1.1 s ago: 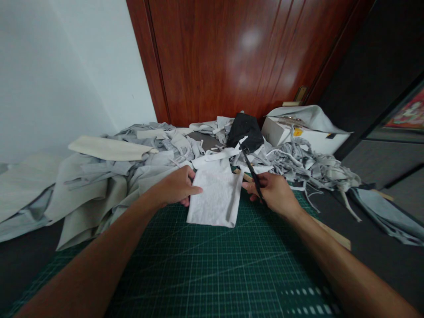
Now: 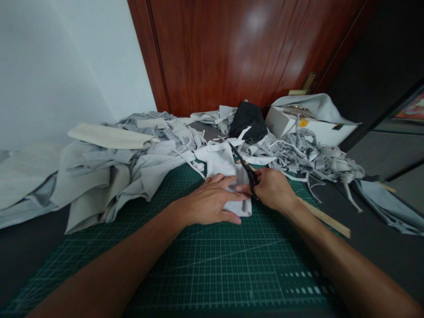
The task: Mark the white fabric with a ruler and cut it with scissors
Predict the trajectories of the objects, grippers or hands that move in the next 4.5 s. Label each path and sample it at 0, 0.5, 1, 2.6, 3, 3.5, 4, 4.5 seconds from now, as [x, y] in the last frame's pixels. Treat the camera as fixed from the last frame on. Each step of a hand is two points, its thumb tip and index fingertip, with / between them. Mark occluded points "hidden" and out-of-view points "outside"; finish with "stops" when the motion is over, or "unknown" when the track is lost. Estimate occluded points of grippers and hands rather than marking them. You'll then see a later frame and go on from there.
white fabric piece: [233, 190] [230, 194] [245, 203] [239, 197] [241, 203] [232, 201] [248, 209] [240, 186]
black scissors: [248, 170] [250, 174] [253, 175] [259, 155] [260, 154] [257, 160] [256, 159] [270, 153]
left hand: [239, 225]/[248, 201] [216, 196]/[222, 189] [242, 192]/[247, 192] [256, 174]/[252, 168] [255, 178]/[254, 167] [237, 174]/[236, 150] [252, 183]/[257, 173] [225, 163]/[225, 164]
right hand: [240, 187]/[252, 183] [253, 192]/[258, 190] [261, 191]/[258, 191] [252, 177]/[256, 171] [250, 172]/[255, 166] [247, 177]/[250, 167] [250, 179]/[251, 175] [257, 155]/[261, 164]

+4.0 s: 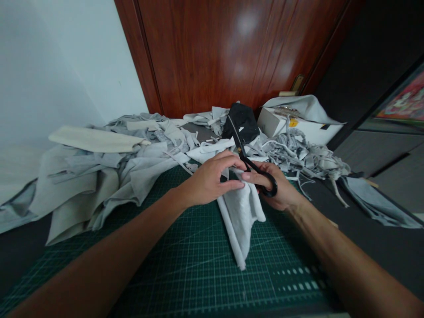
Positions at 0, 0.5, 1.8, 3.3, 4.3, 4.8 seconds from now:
white fabric piece: [240, 210] [232, 187] [234, 185] [228, 179] [253, 195] [239, 178]
black scissors: [246, 160] [260, 154] [247, 162] [253, 161] [271, 154] [278, 145]
left hand: [243, 184]/[247, 174] [217, 165]/[217, 166] [222, 167]/[227, 175] [221, 182]/[232, 153] [232, 210]/[247, 187] [224, 187]/[232, 155]
right hand: [240, 181]/[242, 176] [247, 157]/[252, 165] [232, 183]/[242, 166] [238, 166]/[245, 166] [255, 161]/[266, 159] [265, 147]/[266, 157]

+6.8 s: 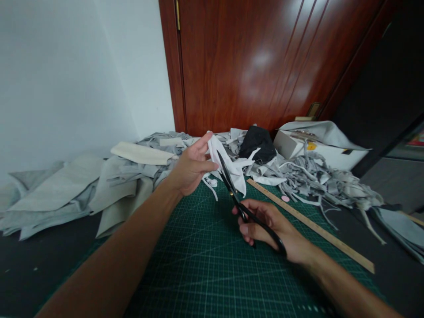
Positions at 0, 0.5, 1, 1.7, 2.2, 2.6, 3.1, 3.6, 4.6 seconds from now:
left hand: [223, 168]/[215, 132] [226, 174]/[221, 136] [226, 177]/[223, 140] [224, 177]/[220, 139] [224, 177]/[219, 139] [224, 178]/[218, 141] stops
right hand: [234, 230]/[236, 218] [231, 228]/[234, 216] [229, 229]/[234, 218] [230, 229]/[235, 217] [229, 232]/[235, 217] [229, 227]/[234, 217] [229, 228]/[234, 217] [228, 231]/[235, 218] [231, 222]/[235, 219]

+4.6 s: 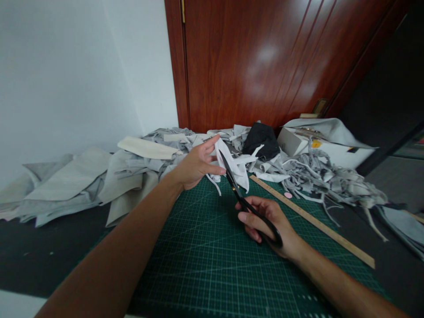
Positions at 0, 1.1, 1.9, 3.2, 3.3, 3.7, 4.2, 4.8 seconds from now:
left hand: [228, 174]/[224, 135] [231, 162]/[223, 134] [223, 155]/[219, 141] [226, 159]/[221, 136] [226, 160]/[222, 135] [228, 163]/[225, 135] [228, 166]/[225, 135] [227, 167]/[227, 137]

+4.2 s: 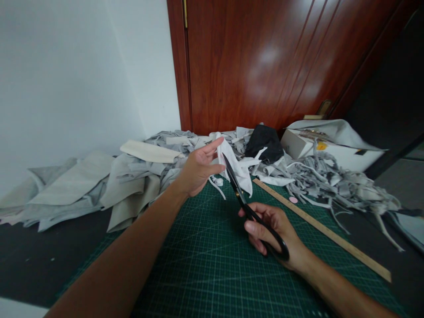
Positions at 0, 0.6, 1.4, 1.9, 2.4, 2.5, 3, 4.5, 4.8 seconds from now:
left hand: [232, 170]/[228, 138] [230, 172]/[230, 141] [230, 171]/[229, 139] [232, 173]/[228, 139] [232, 173]/[229, 140] [232, 173]/[229, 141] [227, 158]/[225, 150] [218, 162]/[220, 156] [220, 161]/[221, 158]
right hand: [241, 225]/[242, 221] [239, 225]/[242, 221] [236, 227]/[240, 221] [240, 221]/[241, 221] [242, 221]/[241, 220] [242, 221]/[241, 220] [234, 229]/[239, 222] stops

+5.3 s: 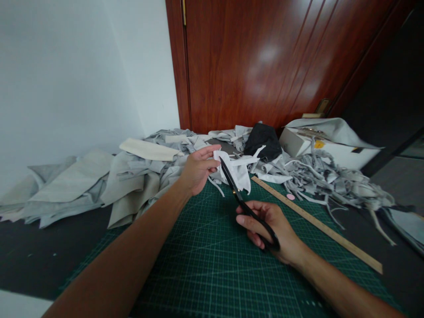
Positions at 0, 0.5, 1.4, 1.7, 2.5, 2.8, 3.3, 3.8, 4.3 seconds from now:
left hand: [223, 163]/[223, 148] [228, 167]/[225, 143] [231, 170]/[227, 142] [232, 170]/[226, 142] [233, 170]/[227, 140] [234, 170]/[228, 141] [234, 170]/[227, 139] [234, 172]/[229, 140] [234, 171]/[230, 142]
right hand: [232, 221]/[238, 216] [238, 214]/[238, 215] [237, 215]/[239, 215] [237, 216]/[240, 215] [233, 220]/[239, 214] [234, 219]/[240, 214] [233, 219]/[239, 215] [236, 216]/[239, 215] [234, 218]/[240, 214]

